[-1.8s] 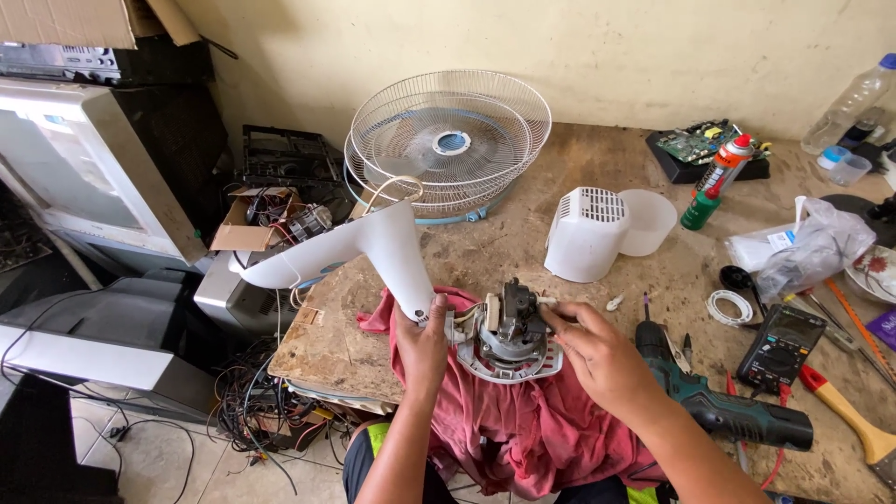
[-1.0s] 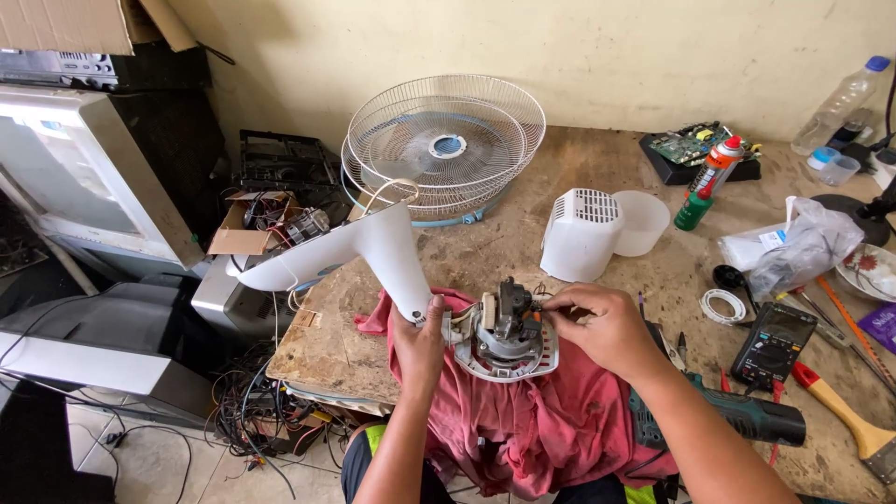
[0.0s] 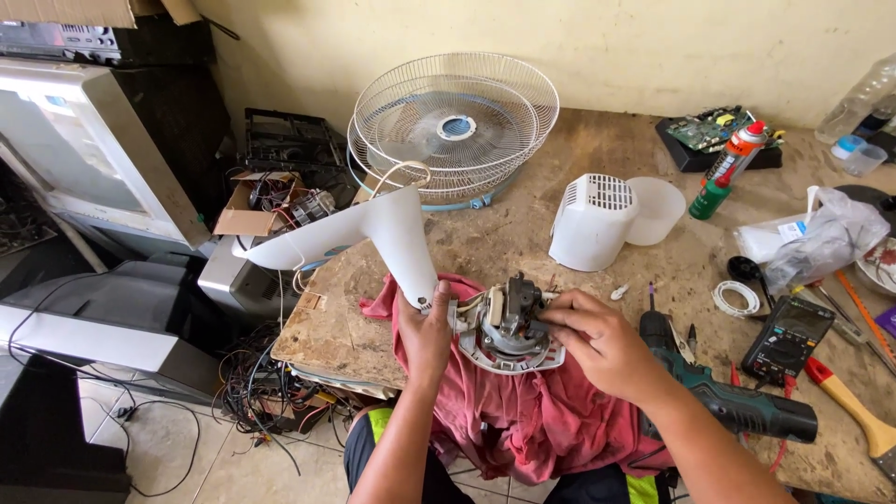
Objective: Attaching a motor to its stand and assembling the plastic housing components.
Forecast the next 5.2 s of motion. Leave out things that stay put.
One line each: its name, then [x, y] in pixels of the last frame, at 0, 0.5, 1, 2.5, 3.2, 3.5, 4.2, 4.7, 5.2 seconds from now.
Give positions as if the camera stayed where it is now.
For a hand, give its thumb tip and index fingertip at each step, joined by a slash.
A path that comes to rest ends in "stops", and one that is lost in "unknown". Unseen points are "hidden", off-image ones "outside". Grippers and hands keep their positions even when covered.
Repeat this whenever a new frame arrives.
white fan stand with motor: [400, 245] [401, 246] [405, 242] [401, 246] [401, 255] [402, 258] [381, 328] [367, 346] [360, 349]
white vented motor cover: [592, 223] [592, 223] [637, 203] [512, 299] [507, 307] [508, 316] [529, 415] [519, 413] [522, 408]
left hand: [443, 279]/[430, 283] [448, 280]/[428, 280] [448, 283]/[425, 275] [452, 281]/[429, 287] [446, 296]/[418, 282] [448, 298]/[416, 282] [467, 360]/[463, 340] [463, 362]/[467, 353] [465, 362]/[465, 356]
right hand: [555, 325]/[538, 318] [594, 231]/[636, 168] [685, 197]/[688, 156] [514, 363]/[534, 241] [506, 378]/[524, 265] [513, 391]/[530, 273] [580, 447]/[584, 425] [554, 472]/[554, 438] [541, 465]/[548, 427]

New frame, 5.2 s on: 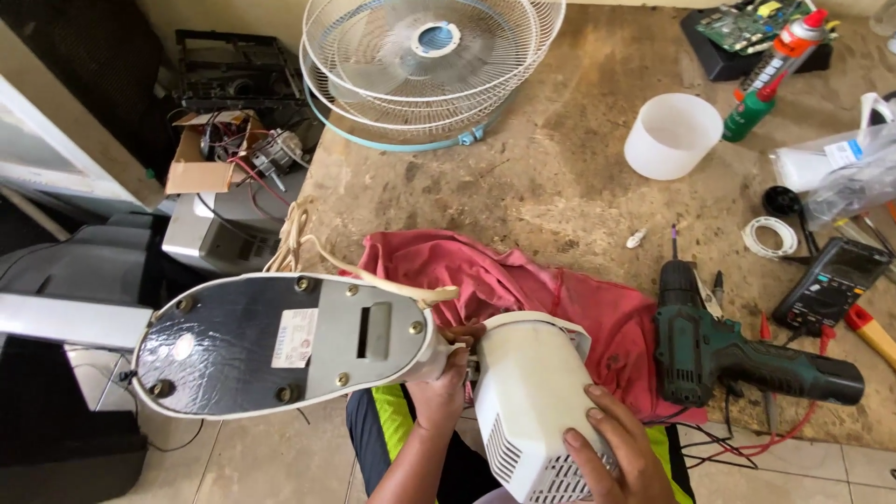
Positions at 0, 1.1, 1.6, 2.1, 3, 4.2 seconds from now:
white fan stand with motor: [343, 343] [441, 169] [445, 161] [447, 167] [464, 190] [470, 179]
white vented motor cover: [536, 406] [559, 279] [560, 275] [557, 282] [530, 314] [549, 269]
left hand: [466, 347]/[466, 340] [483, 250]/[466, 237] [456, 242]/[462, 233] [457, 240]/[451, 232] [505, 289]/[448, 264] [514, 306]/[516, 251]
right hand: [560, 471]/[567, 431] [565, 325]/[597, 194] [559, 332]/[590, 196] [571, 310]/[594, 209] [565, 278]/[546, 244] [597, 306]/[563, 250]

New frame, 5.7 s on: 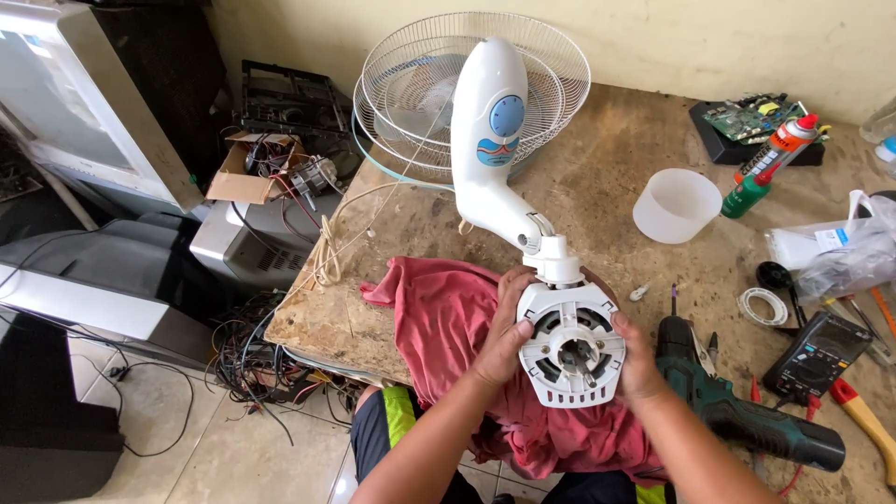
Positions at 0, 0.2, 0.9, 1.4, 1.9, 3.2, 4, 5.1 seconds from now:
white fan stand with motor: [494, 210] [491, 212] [502, 210] [500, 210] [501, 211] [503, 207] [530, 198] [533, 192]
left hand: [528, 334]/[535, 283] [540, 358]/[534, 280] [521, 305]/[538, 281] [537, 338]/[533, 279] [577, 367]/[547, 284] [576, 350]/[549, 278] [544, 345]/[544, 269] [548, 366]/[535, 257]
right hand: [614, 323]/[583, 280] [611, 324]/[579, 265] [635, 320]/[577, 270] [583, 408]/[609, 291] [554, 402]/[625, 296] [548, 379]/[622, 296] [615, 354]/[569, 263] [601, 347]/[584, 257]

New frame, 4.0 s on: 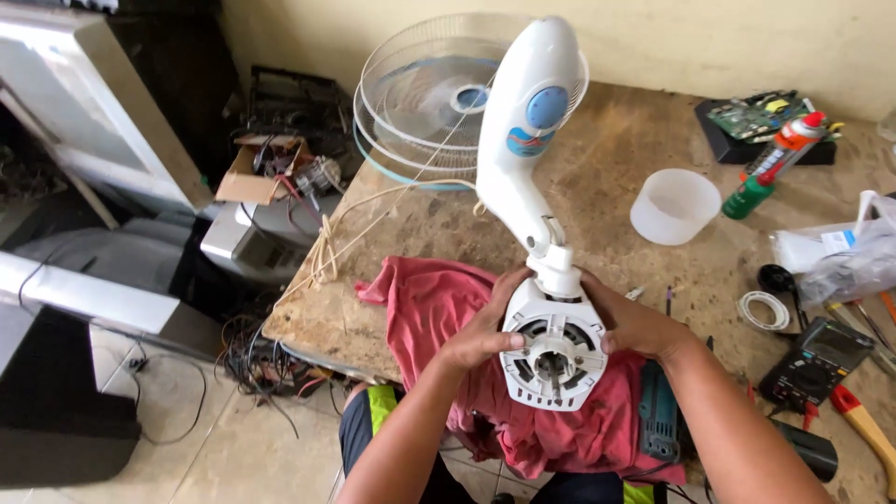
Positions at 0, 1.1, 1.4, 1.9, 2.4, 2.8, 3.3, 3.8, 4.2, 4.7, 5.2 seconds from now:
white fan stand with motor: [514, 203] [518, 197] [514, 195] [512, 197] [492, 204] [465, 237] [454, 256] [435, 266] [429, 277] [421, 274] [360, 281]
white vented motor cover: [553, 291] hidden hidden hidden hidden [542, 292] [533, 291] [522, 289] [512, 302] [513, 305] [475, 274]
left hand: [525, 350]/[530, 274] [529, 371]/[521, 261] [525, 372]/[520, 263] [530, 379]/[524, 261] [532, 314]/[512, 249] [569, 329]/[524, 272] [568, 323]/[512, 277] [561, 321]/[499, 280] [504, 273]/[492, 281] [491, 265]/[485, 268] [440, 255]/[437, 253]
right hand: [595, 360]/[555, 268] [583, 354]/[572, 261] [582, 360]/[568, 263] [570, 387]/[565, 274] [580, 387]/[578, 286] [623, 352]/[611, 325] [609, 322]/[613, 318] [602, 310]/[602, 307] [590, 333]/[588, 328] [627, 380]/[632, 350] [568, 364]/[570, 348]

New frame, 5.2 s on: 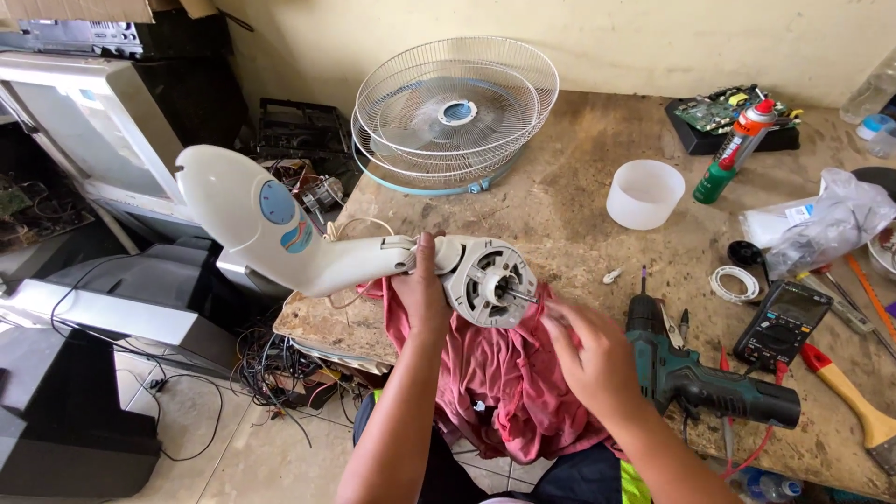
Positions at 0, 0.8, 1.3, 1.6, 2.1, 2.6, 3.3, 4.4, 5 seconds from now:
white fan stand with motor: [357, 262] [383, 262] [374, 275] [372, 274] [380, 238] [374, 246] stops
small white plastic knob: [612, 276] [612, 276] [612, 276] [612, 276] [605, 279] [560, 265] [561, 336] [565, 352] [568, 350]
teal cordless drill: [683, 378] [683, 378] [683, 378] [683, 378] [683, 378] [683, 378] [669, 341] [602, 250] [611, 249]
left hand: [425, 233]/[424, 236] [471, 257]/[433, 253] [442, 256]/[431, 259] [445, 260]/[429, 260] [402, 259]/[422, 252] [395, 273]/[377, 283] [564, 343]/[561, 334] [566, 356]/[562, 344] [567, 355]/[564, 343]
right hand: [543, 324]/[545, 312] [532, 323]/[548, 319] [528, 330]/[542, 329] [570, 308]/[573, 304] [613, 285]/[605, 280] [575, 281]/[578, 273] [606, 341]/[597, 312] [618, 280]/[617, 237] [661, 216]/[659, 210]

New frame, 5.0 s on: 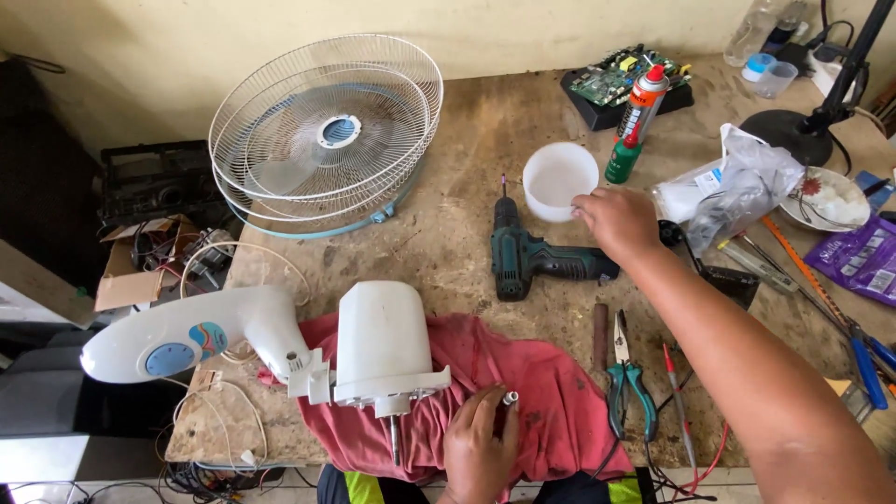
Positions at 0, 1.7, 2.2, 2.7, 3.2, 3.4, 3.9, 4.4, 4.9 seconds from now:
small white plastic knob: [510, 399] [508, 390] [510, 392] [508, 385] [498, 352] [502, 355] [510, 361] [517, 368] [502, 372]
teal cordless drill: [536, 258] [528, 249] [517, 141] [517, 150] stops
translucent white plastic cup: [560, 182] [535, 66] stops
red cloth: [476, 378] [476, 378] [476, 378] [476, 378] [453, 405] [452, 413] [450, 420] [445, 419] [428, 432]
left hand: [511, 405]/[504, 391] [508, 396]/[502, 385] [511, 399]/[504, 385] [505, 393]/[499, 380] [499, 353]/[493, 340] [490, 356]/[499, 358] [510, 357]/[503, 352] [520, 369]/[516, 363] [489, 381]/[489, 373]
right hand: [578, 213]/[575, 207] [556, 280]/[520, 211] [540, 165]/[525, 121] [530, 205]/[511, 159] [536, 325]/[536, 322] [505, 371]/[495, 349] [518, 356]/[516, 347] [532, 346]/[526, 341] [513, 391]/[498, 361]

